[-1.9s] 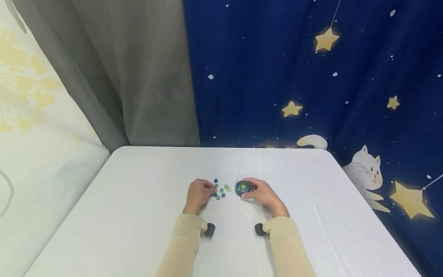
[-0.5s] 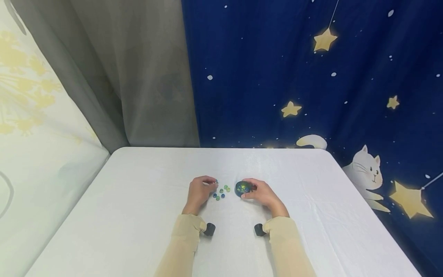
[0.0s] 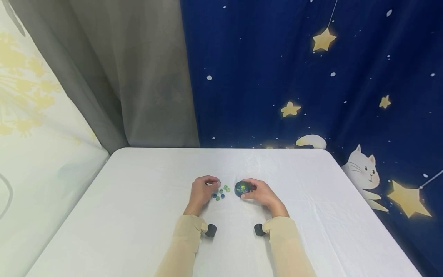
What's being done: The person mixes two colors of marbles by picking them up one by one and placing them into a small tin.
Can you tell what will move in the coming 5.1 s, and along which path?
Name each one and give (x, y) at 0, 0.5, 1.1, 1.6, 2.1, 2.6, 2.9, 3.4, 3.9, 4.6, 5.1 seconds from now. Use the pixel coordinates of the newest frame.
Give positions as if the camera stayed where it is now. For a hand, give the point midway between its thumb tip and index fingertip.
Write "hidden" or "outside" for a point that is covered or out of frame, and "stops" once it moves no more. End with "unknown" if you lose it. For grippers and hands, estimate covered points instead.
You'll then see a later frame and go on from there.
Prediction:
blue glass marble: (219, 183) (225, 184) (229, 185) (232, 185) (235, 185) (237, 185) hidden hidden hidden hidden hidden
left hand: (215, 183) (220, 184) (225, 186) (227, 186) (231, 186) (233, 184) (234, 184) (228, 182) (224, 180) (216, 179) (214, 181)

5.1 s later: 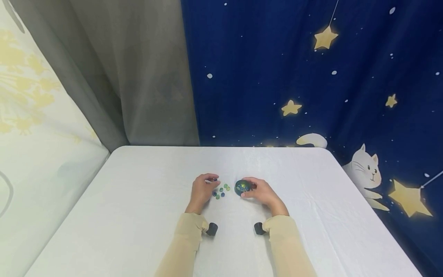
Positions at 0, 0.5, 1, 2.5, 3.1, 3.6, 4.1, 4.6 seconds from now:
green glass marble: hidden (216, 185) (215, 184) (217, 181) (221, 180) (226, 181) (230, 182) (232, 182)
left hand: (214, 180) (214, 182) (213, 184) (213, 182) (218, 179) (222, 180) (227, 181) (228, 182)

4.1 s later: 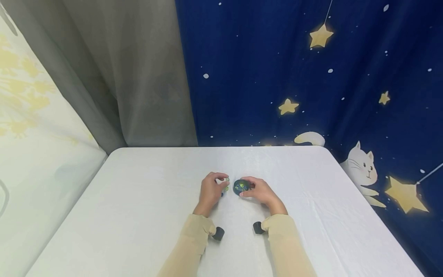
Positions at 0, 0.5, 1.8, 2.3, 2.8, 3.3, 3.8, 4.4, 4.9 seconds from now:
left hand: (224, 180) (226, 181) (229, 183) (232, 184) (233, 183) (228, 182) (221, 181) (216, 186) (214, 192)

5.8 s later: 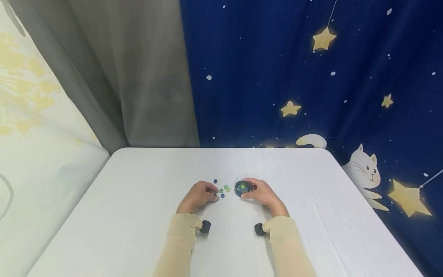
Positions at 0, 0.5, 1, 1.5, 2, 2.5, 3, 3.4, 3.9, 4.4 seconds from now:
blue glass marble: hidden (214, 195) (214, 195) (214, 193) (214, 188) (216, 185) (221, 186) (224, 187) (228, 187) (231, 185)
left hand: (213, 196) (211, 196) (211, 196) (211, 195) (211, 190) (212, 185) (218, 187) (221, 188) (224, 188) (227, 186)

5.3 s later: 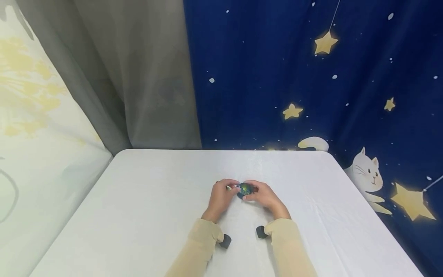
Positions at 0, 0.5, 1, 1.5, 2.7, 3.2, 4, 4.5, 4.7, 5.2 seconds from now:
left hand: (235, 187) (235, 187) (237, 188) (234, 186) (222, 186) (220, 192) (216, 198) stops

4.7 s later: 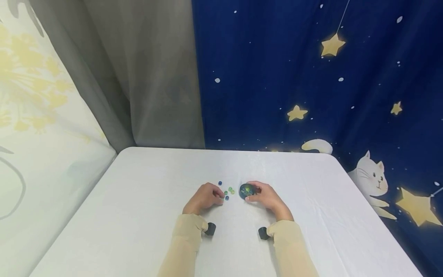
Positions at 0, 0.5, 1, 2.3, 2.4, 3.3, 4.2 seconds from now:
green glass marble: (223, 199) (223, 199) (223, 196) (230, 192) (231, 192) (234, 190) (240, 186)
left hand: (219, 201) (219, 200) (219, 197) (226, 193) (226, 193) (230, 191) (236, 186)

